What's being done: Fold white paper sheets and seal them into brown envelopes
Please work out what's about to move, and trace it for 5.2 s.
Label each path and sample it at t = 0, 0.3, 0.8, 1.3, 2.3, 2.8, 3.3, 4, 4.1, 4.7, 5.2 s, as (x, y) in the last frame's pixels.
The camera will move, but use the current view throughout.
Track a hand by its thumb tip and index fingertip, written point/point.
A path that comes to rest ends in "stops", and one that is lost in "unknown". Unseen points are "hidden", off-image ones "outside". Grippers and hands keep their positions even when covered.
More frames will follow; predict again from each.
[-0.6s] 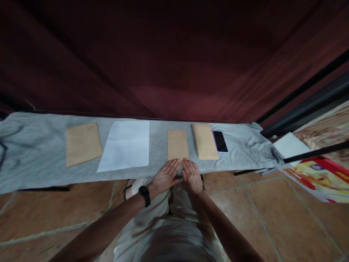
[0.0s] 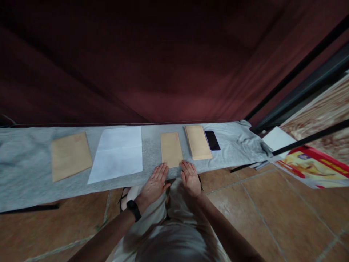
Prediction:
brown envelope: (171, 149) (171, 149) (171, 149) (171, 149) (171, 149) (171, 149) (171, 149) (171, 149) (171, 149) (172, 152) (191, 141)
left hand: (169, 183)/(169, 168) (169, 183)/(169, 168) (168, 182)/(167, 168) (169, 181)/(167, 168) (170, 167)/(170, 157) (174, 152)/(176, 144) (177, 145)/(178, 138) (169, 164)/(168, 155) (167, 165)/(167, 156) (161, 160)/(156, 151) (188, 154)/(183, 147)
right hand: (182, 173)/(179, 164) (175, 173)/(173, 164) (181, 170)/(180, 161) (171, 160)/(171, 152) (174, 168)/(173, 157) (174, 167)/(173, 157) (175, 168)/(173, 158) (177, 165)/(176, 157) (178, 163)/(178, 155) (180, 158)/(178, 153) (201, 152)/(200, 144)

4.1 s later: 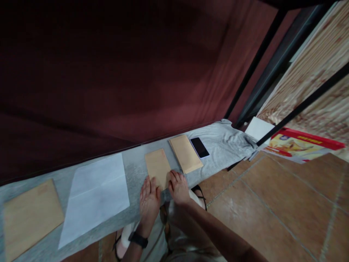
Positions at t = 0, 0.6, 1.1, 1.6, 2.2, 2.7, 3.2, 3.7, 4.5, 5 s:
brown envelope: (158, 169) (160, 173) (177, 155) (184, 151) (186, 154) stops
white paper sheet: (96, 196) (96, 196) (96, 196) (96, 196) (96, 196) (96, 196) (95, 194) (147, 175) stops
left hand: (158, 189)/(156, 178) (151, 185)/(143, 176) (177, 171)/(171, 164) (183, 164)/(180, 158) (165, 179)/(164, 170) (81, 231)/(58, 237) (77, 230)/(61, 225) (138, 201)/(131, 193) (156, 182)/(155, 172) (144, 163)/(139, 156)
right hand: (170, 183)/(168, 174) (170, 176)/(168, 171) (191, 163)/(188, 155) (196, 162)/(193, 154) (189, 174)/(183, 167) (141, 200)/(140, 197) (122, 201)/(127, 204) (171, 186)/(173, 189) (162, 188)/(156, 179) (160, 188)/(156, 177)

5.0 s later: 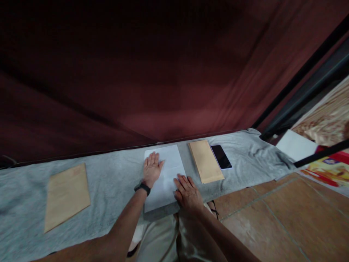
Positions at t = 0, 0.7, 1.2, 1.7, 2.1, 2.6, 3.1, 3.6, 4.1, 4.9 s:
white paper sheet: (164, 175) (164, 175) (164, 175) (164, 188) (164, 181) (162, 173) stops
left hand: (162, 162)/(158, 154) (157, 208)/(161, 193) (148, 212)/(159, 201) (144, 220)/(153, 206) (145, 205)/(149, 203) (145, 181)/(143, 189) (146, 178)/(144, 182) (146, 178)/(144, 181) (171, 171)/(169, 162) (153, 175)/(150, 166)
right hand: (177, 193)/(173, 180) (177, 192)/(175, 180) (180, 206)/(176, 192) (188, 208)/(179, 206) (185, 195)/(181, 193) (182, 170)/(182, 172) (181, 169)/(184, 170) (167, 173)/(167, 163) (169, 176)/(167, 165) (155, 173)/(156, 164)

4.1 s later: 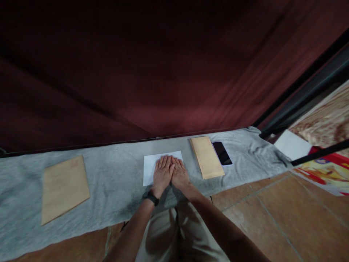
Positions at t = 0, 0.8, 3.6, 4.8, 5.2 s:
white paper sheet: (164, 168) (164, 168) (169, 178) (168, 172) (168, 171)
left hand: (172, 166)/(171, 157) (154, 170)/(151, 160) (151, 204)/(162, 188) (157, 182)/(157, 186) (155, 176)/(155, 179)
right hand: (170, 170)/(168, 159) (156, 167)/(157, 158) unknown

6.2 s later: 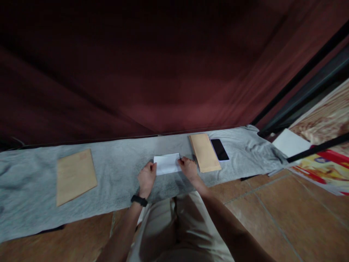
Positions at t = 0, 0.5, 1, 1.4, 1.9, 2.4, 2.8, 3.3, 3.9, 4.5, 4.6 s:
left hand: (155, 165)/(154, 168) (165, 167)/(163, 162) (157, 165)/(157, 165) (162, 174)/(162, 174) (170, 167)/(169, 160) (162, 163)/(160, 155) (151, 168)/(146, 160) unknown
right hand: (180, 161)/(181, 164) (185, 148)/(184, 150) (169, 161)/(166, 154) (162, 168)/(160, 162) (163, 175)/(159, 163) (169, 169)/(169, 159) (180, 168)/(181, 159) (179, 167)/(180, 158) (165, 171)/(164, 161) (174, 163)/(175, 154) (176, 163)/(177, 154)

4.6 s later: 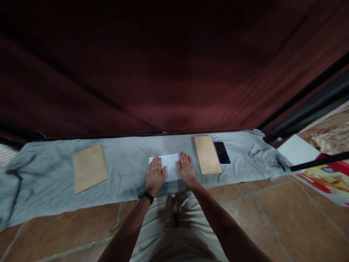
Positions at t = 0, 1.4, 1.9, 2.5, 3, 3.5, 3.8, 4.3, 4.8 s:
left hand: (165, 168)/(160, 159) (170, 165)/(170, 156) (170, 180)/(172, 168) (168, 194)/(171, 182) (168, 194)/(173, 181) (166, 195)/(170, 182) (159, 197)/(162, 184) (174, 174)/(173, 161) (164, 172)/(161, 160)
right hand: (179, 163)/(180, 154) (174, 174)/(172, 166) (174, 175)/(172, 166) (167, 175)/(163, 168) (173, 163)/(173, 155) (178, 174)/(177, 164) (177, 182)/(175, 172) stops

